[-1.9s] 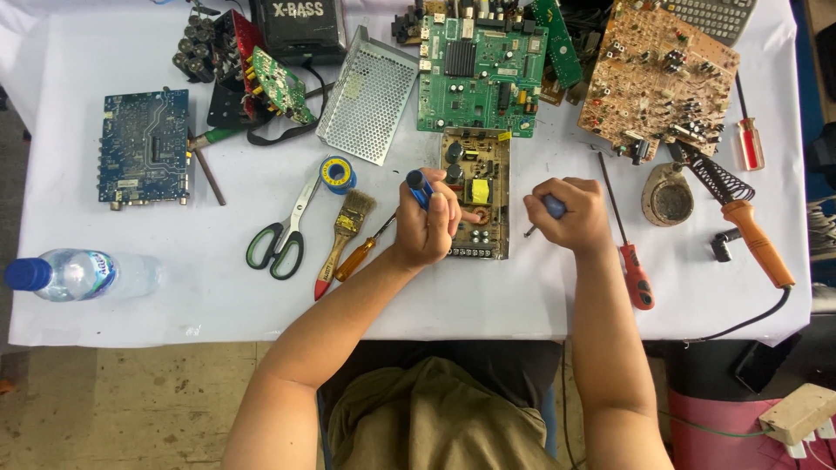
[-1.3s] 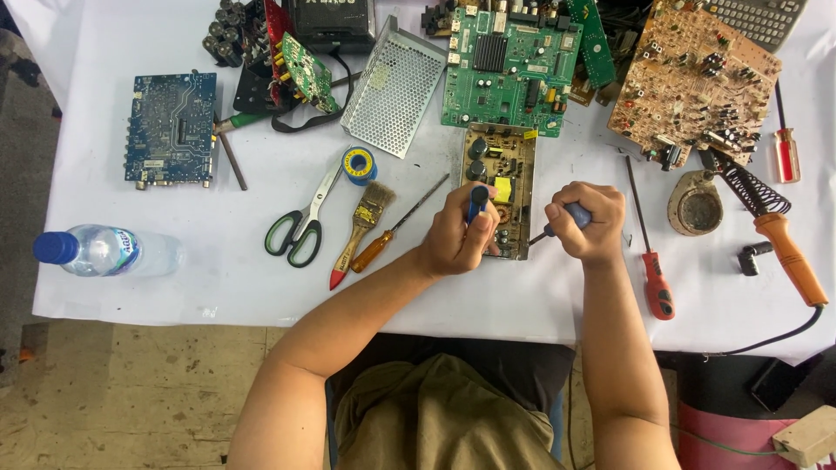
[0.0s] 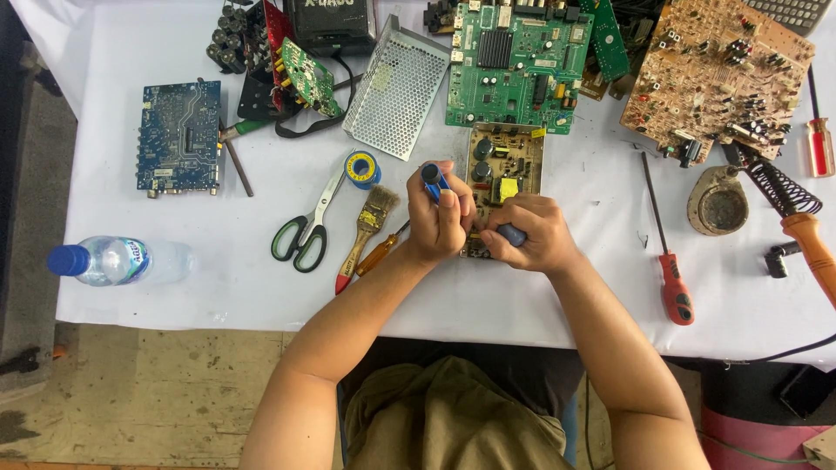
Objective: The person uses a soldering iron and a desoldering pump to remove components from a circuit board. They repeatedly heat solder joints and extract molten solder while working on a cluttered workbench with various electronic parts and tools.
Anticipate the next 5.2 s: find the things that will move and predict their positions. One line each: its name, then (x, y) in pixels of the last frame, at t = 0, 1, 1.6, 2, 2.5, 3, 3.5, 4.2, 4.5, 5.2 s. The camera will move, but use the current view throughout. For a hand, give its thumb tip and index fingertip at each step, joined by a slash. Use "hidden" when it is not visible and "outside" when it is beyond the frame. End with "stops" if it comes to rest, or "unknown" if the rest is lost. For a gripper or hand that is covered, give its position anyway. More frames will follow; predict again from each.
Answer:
soldering iron with blue-grey handle: (507, 234) (504, 234) (490, 242) (490, 245) (488, 246) (487, 247) (488, 245) (511, 236) stops
right hand: (482, 232)/(490, 231) (479, 233)/(487, 231) (461, 242)/(477, 232) (482, 260)/(474, 237) (475, 256)/(459, 233) (465, 280)/(471, 237) (466, 282)/(476, 234) (485, 254)/(504, 226) stops

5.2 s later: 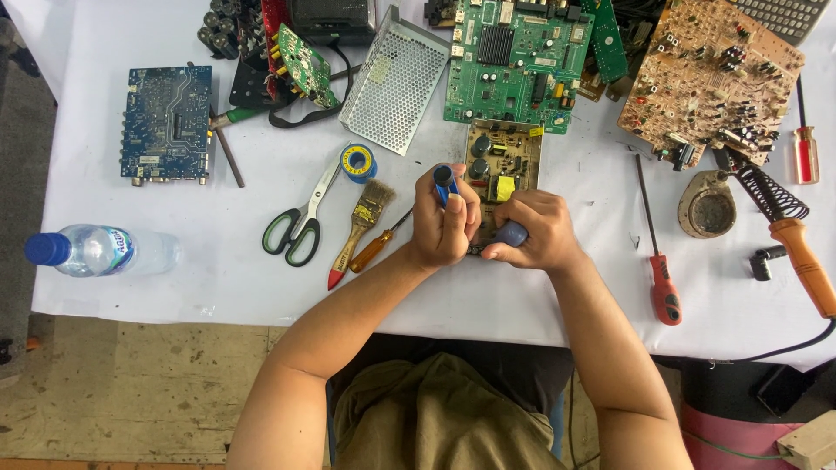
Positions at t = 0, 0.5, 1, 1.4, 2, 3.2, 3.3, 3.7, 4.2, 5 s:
soldering iron with blue-grey handle: (508, 235) (514, 232) (505, 236) (503, 238) (492, 244) (498, 245) stops
right hand: (481, 255)/(500, 227) (489, 251)/(503, 224) (476, 253)/(497, 230) (474, 261)/(493, 236) (465, 272)/(488, 240) (473, 275)/(484, 244) (473, 275)/(483, 244) (474, 277)/(484, 244) (474, 281)/(484, 245) (469, 262)/(492, 244)

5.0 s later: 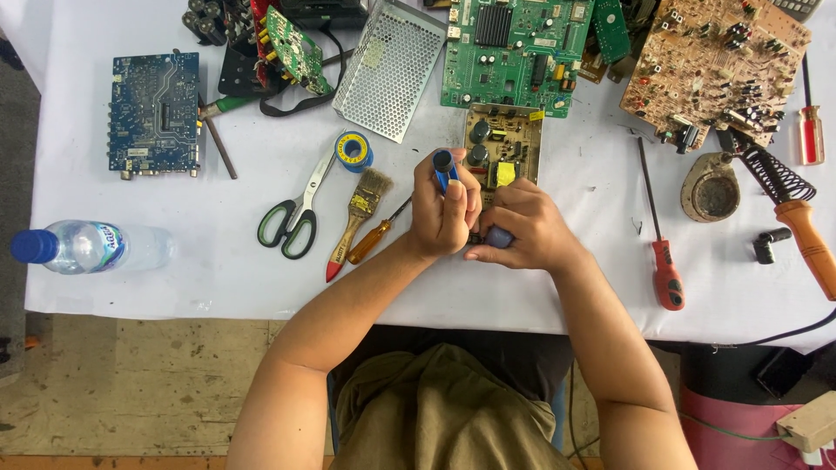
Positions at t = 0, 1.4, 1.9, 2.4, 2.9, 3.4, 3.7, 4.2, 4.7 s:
soldering iron with blue-grey handle: (496, 238) (510, 231) (526, 219) (521, 221) (516, 222) (503, 231) (500, 233) (499, 232) (518, 222)
left hand: (454, 188)/(463, 154) (451, 187)/(458, 154) (452, 186)/(461, 153) (452, 186)/(461, 152) (453, 186)/(462, 152) (448, 183)/(457, 149) (434, 180)/(441, 145) (437, 180)/(446, 149) (432, 187)/(443, 155)
right hand: (464, 252)/(487, 232) (482, 252)/(495, 228) (496, 236)/(511, 215) (490, 237)/(506, 216) (484, 240)/(503, 216) (504, 232)/(477, 217) (505, 230)/(476, 223) (492, 248)/(473, 225) (482, 223)/(502, 220)

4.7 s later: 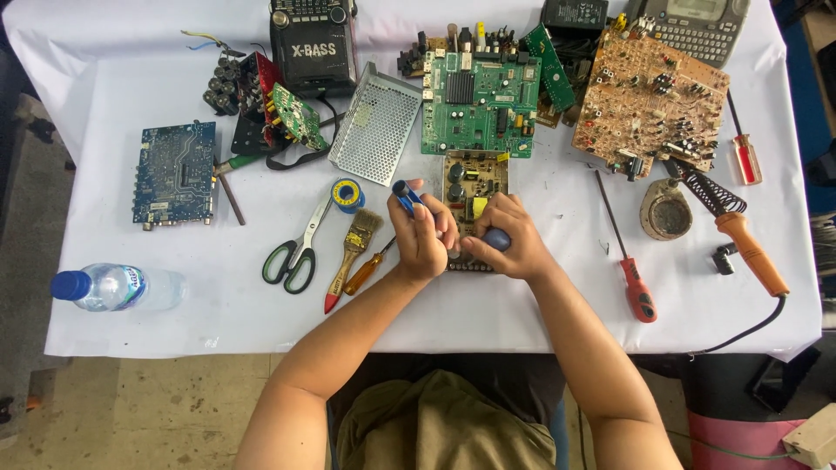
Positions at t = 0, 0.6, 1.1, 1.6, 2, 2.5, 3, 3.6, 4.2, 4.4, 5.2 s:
blue desoldering pump: (411, 204) (433, 219) (444, 226) (480, 241) (486, 238) (497, 252) (494, 245) (461, 245) (478, 245) (474, 249) (485, 248)
soldering iron with blue-grey handle: (494, 240) (510, 235) (523, 232) (526, 229) (526, 231) (522, 232) (525, 234) (530, 237) stops
left hand: (414, 212)/(423, 185) (439, 227)/(445, 199) (452, 235)/(456, 204) (487, 251)/(495, 223) (484, 248)/(506, 223) (509, 228)/(514, 264) (505, 253)/(524, 246) (482, 243)/(487, 248) (493, 244)/(480, 275) (486, 239)/(477, 276) (500, 263)/(518, 249)
right hand: (462, 243)/(480, 240) (485, 230)/(496, 238) (500, 217)/(508, 233) (502, 215)/(508, 226) (503, 216)/(510, 228) (500, 219)/(505, 226) (503, 217)/(510, 229) (513, 220)/(519, 234) (506, 224)/(513, 236) stops

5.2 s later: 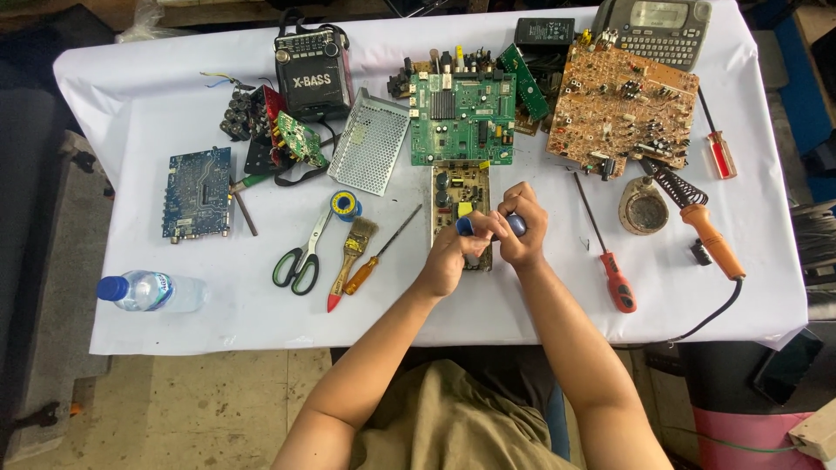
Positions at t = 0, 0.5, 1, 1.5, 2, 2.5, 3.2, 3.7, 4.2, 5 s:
blue desoldering pump: (468, 230) (458, 236) (461, 229) (430, 208) (426, 217) (421, 225) stops
soldering iron with blue-grey handle: (513, 226) (514, 224) (513, 224) (506, 230) (488, 249) (490, 250) (478, 254) (476, 261) (484, 256) (484, 263)
left hand: (483, 243)/(500, 229) (488, 244)/(487, 233) (480, 239)/(483, 243) (445, 199)/(455, 213) (436, 209)/(448, 230) (427, 216)/(440, 233) stops
right hand: (491, 212)/(501, 221) (490, 211)/(500, 222) (490, 211)/(500, 222) (479, 229)/(492, 238) (459, 245)/(476, 250) (463, 243)/(478, 250) (474, 259)/(459, 262) (463, 277)/(455, 271) (472, 284)/(470, 272) (479, 292)/(470, 264)

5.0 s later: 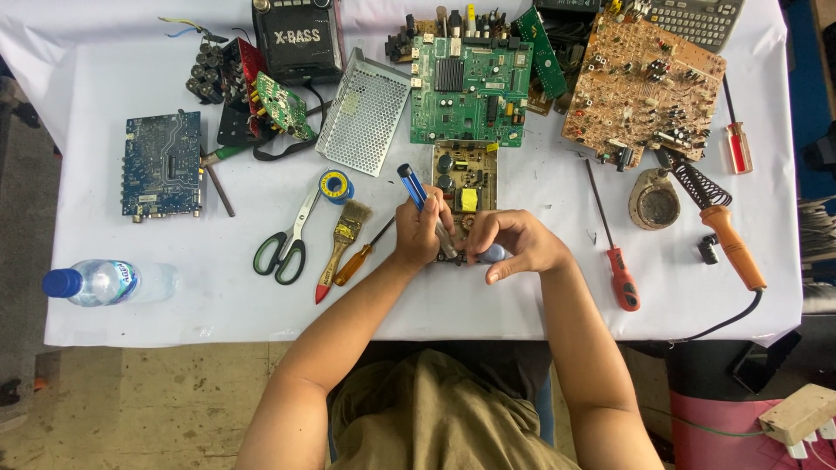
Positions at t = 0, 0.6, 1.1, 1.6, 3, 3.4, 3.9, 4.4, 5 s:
blue desoldering pump: (425, 206) (422, 207) (455, 211) (480, 200) (483, 213) (487, 223) (481, 211) (492, 209) (450, 173)
soldering iron with blue-grey handle: (492, 253) (507, 241) (528, 214) (535, 216) (531, 214) (533, 217) (534, 219) (530, 219) (525, 235)
left hand: (431, 198)/(442, 215) (425, 198)/(442, 213) (473, 215)/(476, 213) (504, 211)/(510, 190) (506, 215)/(506, 200) (489, 206)/(503, 247) (494, 217)/(502, 194) (510, 219)/(512, 184) (460, 180)/(465, 142)
right hand: (486, 285)/(477, 254) (485, 271)/(507, 241) (520, 196)/(539, 194) (524, 197)/(541, 197) (524, 193)/(544, 193) (523, 197)/(544, 199) (526, 200)/(546, 199) (515, 201)/(536, 201) (500, 234)/(517, 237)

